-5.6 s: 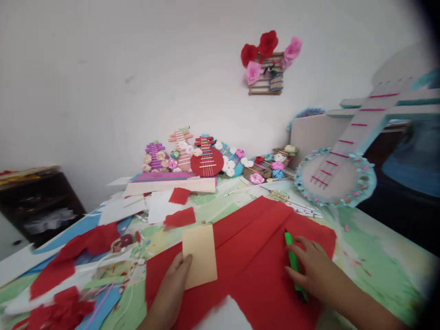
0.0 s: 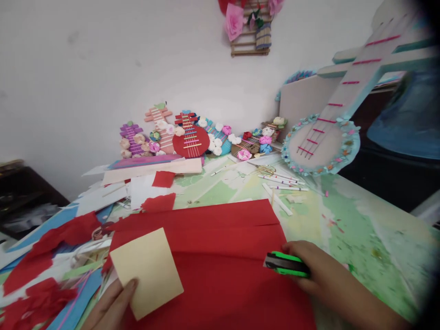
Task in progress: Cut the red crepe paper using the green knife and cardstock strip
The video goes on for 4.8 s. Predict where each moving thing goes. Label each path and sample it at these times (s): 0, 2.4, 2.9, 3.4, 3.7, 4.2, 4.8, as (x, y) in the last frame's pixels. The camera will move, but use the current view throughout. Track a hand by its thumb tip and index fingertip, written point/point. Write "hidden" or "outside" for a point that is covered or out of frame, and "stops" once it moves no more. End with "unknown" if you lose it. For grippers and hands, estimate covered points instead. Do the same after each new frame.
cream cardstock strip: hidden hidden hidden hidden (157, 220) (158, 276) outside
green utility knife: (287, 265) (226, 178) (234, 183) (237, 182) (232, 186) (231, 194) (223, 195)
large red crepe paper sheet: (213, 266) (228, 215) (233, 216) (236, 216) (222, 222) (229, 235) (231, 240)
white backing sheet: hidden (165, 226) (171, 220) (171, 221) (172, 230) (173, 250) (176, 282)
right hand: (298, 274)/(282, 259) (231, 185)/(228, 182) (239, 188)/(237, 188) (239, 189)/(237, 186) (236, 193)/(232, 191) (238, 202)/(235, 198) (228, 201)/(227, 198)

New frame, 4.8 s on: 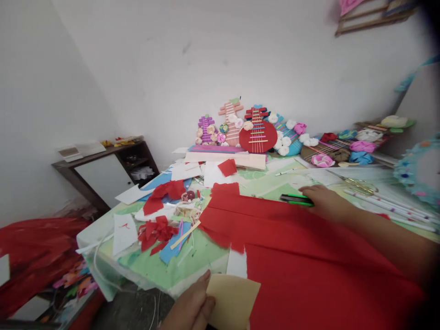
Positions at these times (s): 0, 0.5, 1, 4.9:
cream cardstock strip: (232, 303) outside outside (261, 293)
green utility knife: (298, 200) (265, 259) (266, 258) hidden
white backing sheet: (237, 263) (239, 271) hidden (406, 246)
left hand: (210, 300)/(218, 275) (214, 329)/(224, 301) outside/(232, 312) (244, 280)/(248, 267)
right hand: (305, 208)/(302, 205) (275, 269)/(264, 253) (272, 266)/(260, 248) unknown

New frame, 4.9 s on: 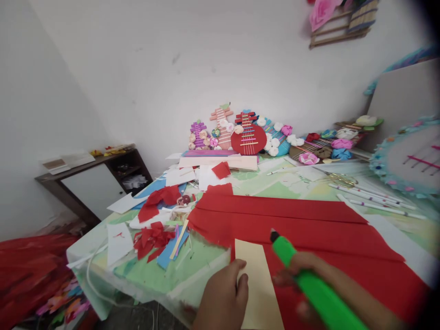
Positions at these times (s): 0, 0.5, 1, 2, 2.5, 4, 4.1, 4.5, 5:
cream cardstock strip: (257, 286) (244, 273) (242, 277) (239, 275) (239, 275) (246, 281) (243, 282) (243, 284) (247, 283)
green utility knife: hidden (257, 277) (254, 277) (251, 272) (251, 272) (257, 251) (256, 270) (255, 274) (256, 275)
left hand: (241, 275)/(245, 264) (234, 287)/(231, 264) (240, 301)/(230, 264) (241, 308)/(231, 262) (241, 302)/(230, 260) (242, 304)/(233, 268) (243, 306)/(232, 266) (242, 304)/(232, 265) (243, 308)/(235, 267)

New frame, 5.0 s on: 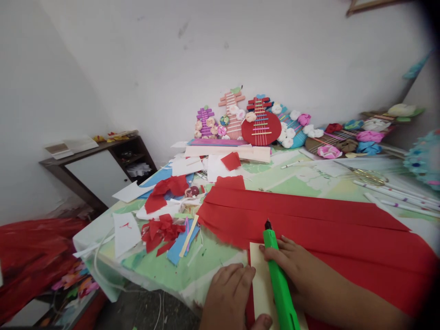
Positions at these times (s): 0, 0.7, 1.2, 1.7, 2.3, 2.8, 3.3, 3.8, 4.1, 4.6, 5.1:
cream cardstock strip: (268, 287) (271, 290) (272, 291) (269, 290) (270, 290) (277, 288) (280, 294) (281, 299) (280, 297) (269, 291) (269, 291)
green utility knife: (280, 280) (283, 284) (286, 285) (279, 282) (282, 282) (279, 276) (276, 281) (268, 284) (268, 284) (285, 306) (284, 303)
left hand: (269, 319)/(257, 270) (266, 321)/(261, 277) (267, 321)/(260, 273) (268, 323)/(257, 270) (269, 328)/(264, 278) (250, 323)/(260, 286) outside/(262, 289) outside/(265, 294) outside/(264, 294) outside/(262, 296) outside/(262, 298)
right hand: (284, 282)/(260, 259) (287, 278)/(263, 262) (291, 279)/(265, 262) (285, 277)/(262, 261) (286, 277)/(264, 255) (284, 278)/(260, 253) (280, 280)/(257, 253) (271, 282)/(256, 255) (275, 286)/(259, 253) (286, 310)/(266, 277) (290, 305)/(266, 276)

